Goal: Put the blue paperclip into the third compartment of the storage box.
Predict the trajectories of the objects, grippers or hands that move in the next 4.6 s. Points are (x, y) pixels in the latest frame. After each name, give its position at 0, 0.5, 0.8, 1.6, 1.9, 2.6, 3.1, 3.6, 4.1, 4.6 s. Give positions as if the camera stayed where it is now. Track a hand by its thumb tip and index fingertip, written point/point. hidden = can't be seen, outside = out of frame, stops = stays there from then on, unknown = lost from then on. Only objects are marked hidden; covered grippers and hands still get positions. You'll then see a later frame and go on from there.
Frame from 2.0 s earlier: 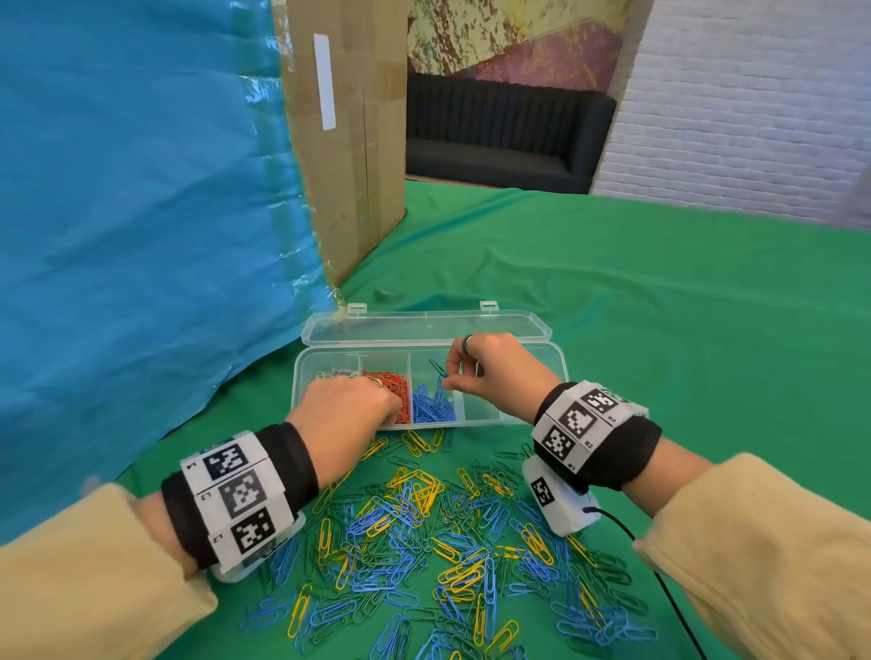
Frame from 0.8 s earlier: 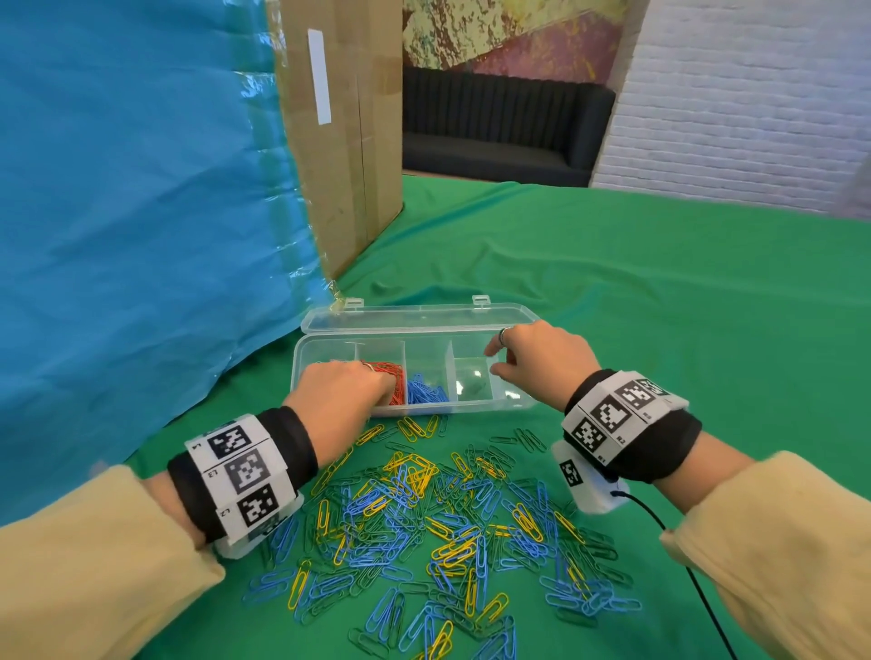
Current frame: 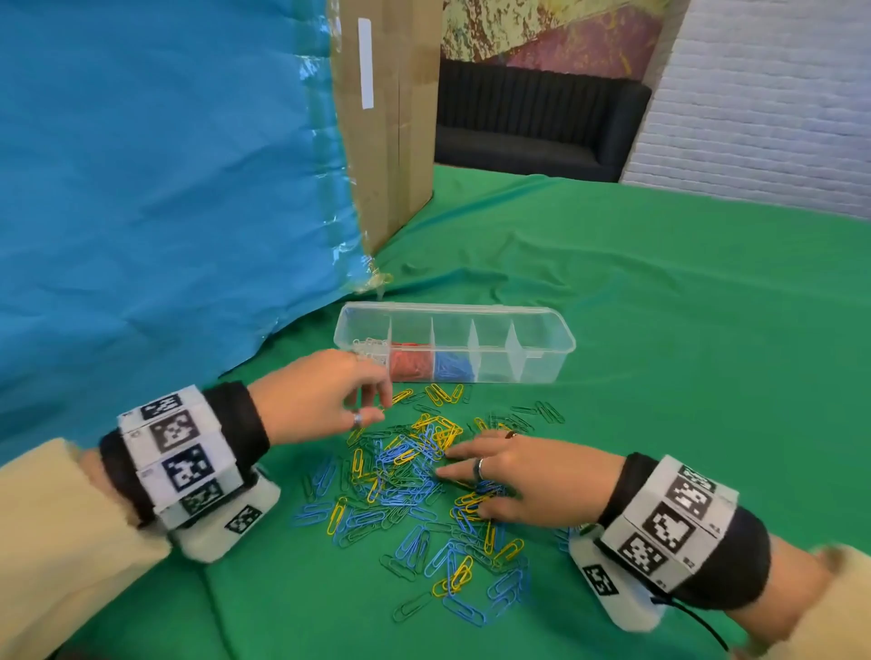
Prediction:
bunch of blue paperclips: hidden hidden hidden hidden (321, 516) (383, 393) (396, 406) (374, 430) (352, 452) (330, 475)
bunch of blue paperclips: hidden hidden hidden (421, 438) (424, 432) (437, 426) (440, 425) (453, 414) hidden hidden
left hand: (383, 416)/(390, 409) (333, 481)/(344, 451) (327, 468)/(349, 454) (317, 537)/(317, 506) (329, 518)/(326, 503) (401, 386)/(397, 384) (440, 425)/(417, 428) (399, 417)/(383, 421) (370, 519)/(331, 489) (347, 496)/(341, 504)
right hand: (471, 503)/(427, 463) (393, 512)/(393, 482) (404, 482)/(401, 473) (409, 451)/(423, 446) (411, 447)/(425, 444) (425, 433)/(441, 427) (430, 435)/(440, 427) (443, 420)/(451, 411) (396, 464)/(398, 477) (399, 491)/(417, 492)

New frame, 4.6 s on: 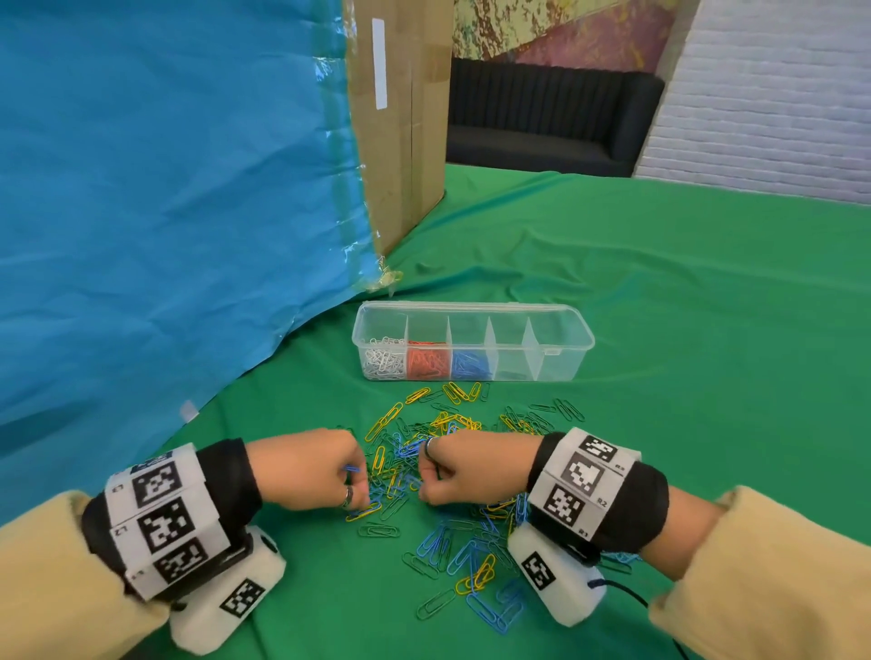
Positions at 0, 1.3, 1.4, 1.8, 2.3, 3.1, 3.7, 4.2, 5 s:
bunch of blue paperclips: (351, 472) (347, 445) (346, 443) (383, 426) (389, 422) (381, 406) (366, 400) (353, 387) (372, 417)
bunch of blue paperclips: hidden (464, 460) (467, 459) (483, 456) (482, 448) (479, 435) hidden hidden hidden
yellow paperclip: hidden hidden hidden hidden hidden (413, 423) (413, 429) (410, 419) (441, 370)
left hand: (368, 494)/(362, 501) (377, 483)/(363, 485) (380, 463)/(368, 467) (399, 425)/(410, 425) (384, 433)/(393, 434) (407, 419)/(403, 417) (413, 417)/(415, 417) (397, 392)/(395, 399) (387, 405)/(383, 408)
right hand: (420, 489)/(438, 490) (442, 482)/(454, 476) (443, 460)/(459, 462) (452, 437)/(475, 439) (447, 513)/(453, 496) (439, 402)/(451, 421) (414, 427)/(436, 442) (418, 420)/(435, 438) (451, 374)/(463, 387)

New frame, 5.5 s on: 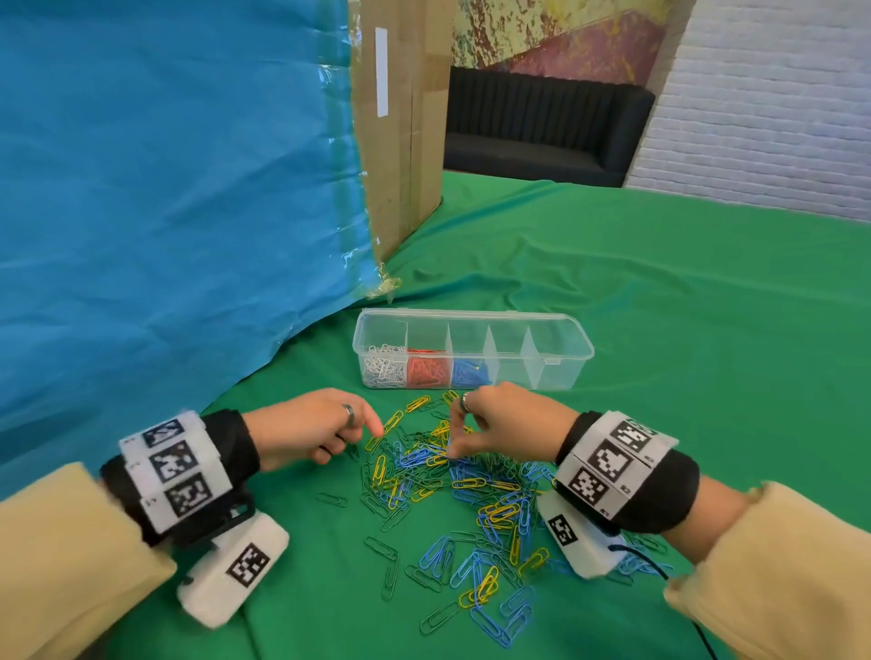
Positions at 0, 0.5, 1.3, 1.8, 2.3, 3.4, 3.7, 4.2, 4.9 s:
bunch of blue paperclips: hidden hidden hidden hidden hidden (369, 444) (365, 432) (357, 411) (346, 378)
bunch of blue paperclips: hidden hidden (470, 411) (481, 433) hidden hidden (445, 438) (449, 438) (454, 439)
left hand: (358, 421)/(379, 433) (388, 443)/(400, 432) (400, 414)/(388, 407) (376, 409)/(391, 414) (392, 452)/(396, 458) (389, 478)/(400, 481) (369, 456)/(389, 460) (381, 480)/(368, 459) (371, 359)/(358, 366)
right hand: (438, 453)/(451, 441) (415, 461)/(418, 441) (448, 403)/(459, 405) (449, 405)/(442, 415) (423, 475)/(417, 470) (408, 479)/(407, 457) (415, 469)/(432, 461) (448, 422)/(468, 430) (444, 428)/(438, 429)

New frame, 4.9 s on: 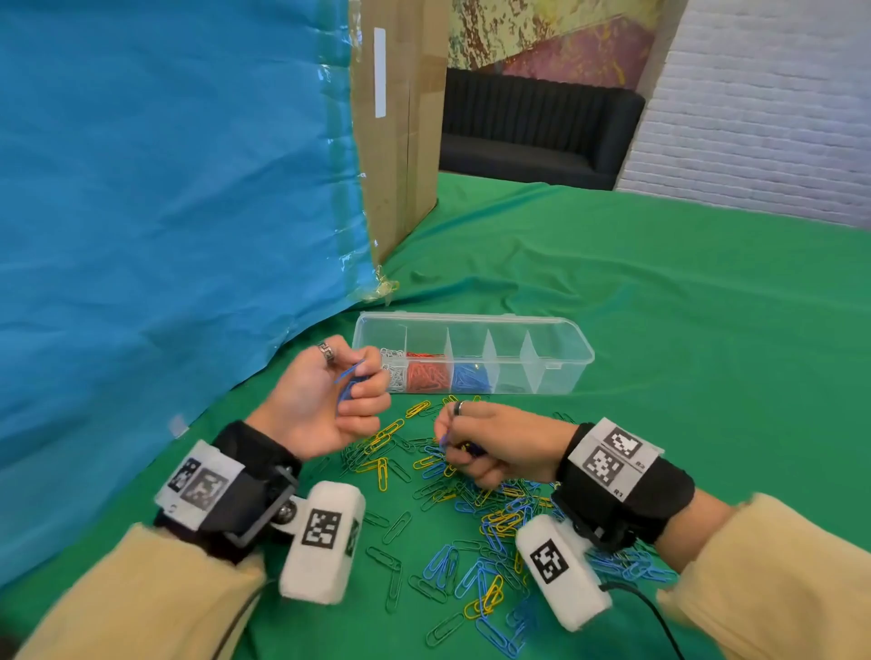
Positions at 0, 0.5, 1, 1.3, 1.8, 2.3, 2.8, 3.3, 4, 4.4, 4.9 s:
bunch of blue paperclips: (348, 385) (344, 395) (348, 398) (344, 394) (438, 324) (444, 335) (461, 343) hidden hidden hidden hidden
bunch of blue paperclips: (457, 445) (467, 428) (476, 410) (482, 400) (506, 326) (491, 339) hidden hidden hidden hidden hidden
left hand: (374, 365)/(361, 373) (370, 374)/(368, 365) (369, 374)/(366, 366) (363, 383)/(367, 358) (446, 320)/(474, 297) (449, 324)/(471, 320) (457, 300)/(465, 314) (441, 360)/(458, 357) (427, 376)/(450, 391) (437, 395)/(457, 399) (433, 372)/(454, 380)
right hand: (447, 435)/(441, 436) (429, 419)/(427, 443) (428, 476)/(439, 466) (462, 386)/(486, 391) (496, 310)/(493, 312) (502, 306)/(489, 318) (499, 319)/(484, 315) (516, 344)/(496, 342) (499, 359)/(466, 366) (497, 351)/(471, 341) (510, 351)/(480, 351)

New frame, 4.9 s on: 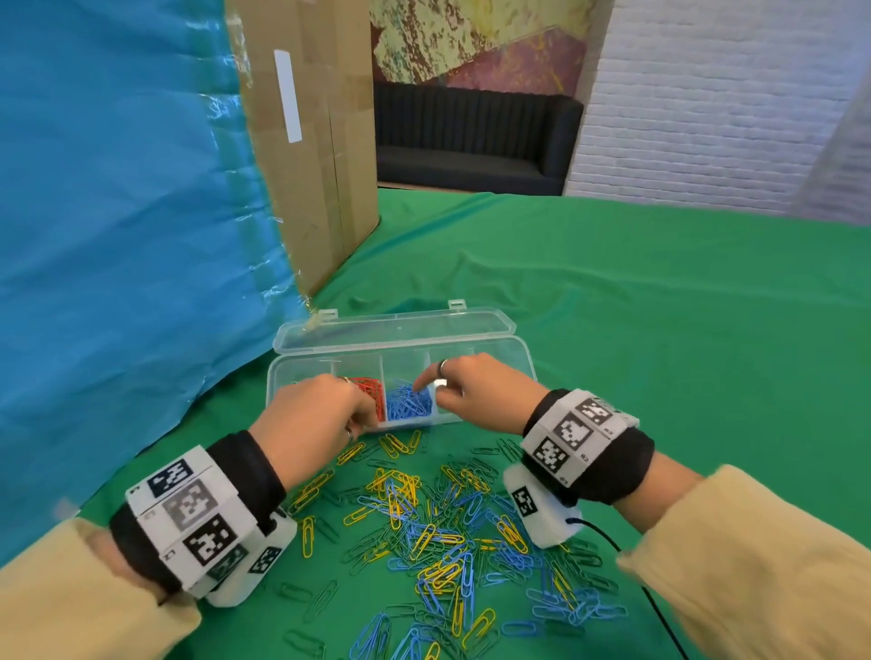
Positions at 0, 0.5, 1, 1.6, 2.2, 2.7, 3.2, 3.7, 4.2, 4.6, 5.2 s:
left hand: (358, 414)/(384, 419) (380, 410)/(407, 397) (367, 526)/(426, 506) (385, 508)/(393, 498) (326, 472)/(347, 465) (359, 514)/(358, 511) (335, 511)/(366, 487) (350, 450)/(349, 451) (355, 465)/(361, 461) (360, 422)/(361, 421) (379, 496)/(382, 488)
right hand: (440, 383)/(411, 385) (519, 448)/(504, 437) (516, 531)/(477, 490) (492, 520)/(482, 495) (398, 505)/(409, 487) (405, 508)/(407, 508) (417, 480)/(408, 466) (440, 419)/(439, 433) (437, 437)/(440, 447) (430, 447)/(435, 454) (434, 444)/(435, 449)

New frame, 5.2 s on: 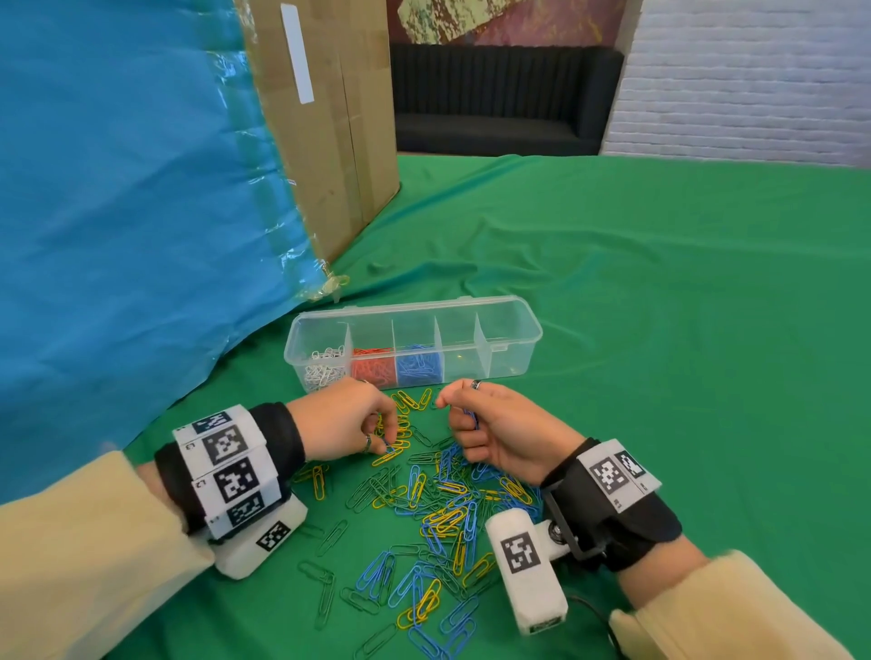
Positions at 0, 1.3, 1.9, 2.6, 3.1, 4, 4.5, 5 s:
left hand: (390, 447)/(392, 441) (392, 578)/(382, 544) (382, 549)/(407, 535) (365, 469)/(358, 475) (362, 581)/(363, 552) (422, 415)/(417, 445) (402, 480)/(391, 481) (427, 584)/(410, 553)
right hand: (441, 398)/(441, 402) (444, 468)/(451, 449) (467, 420)/(465, 437) (430, 434)/(416, 456) (413, 484)/(427, 472) (426, 454)/(446, 448) (469, 433)/(481, 457) (468, 540)/(462, 520)

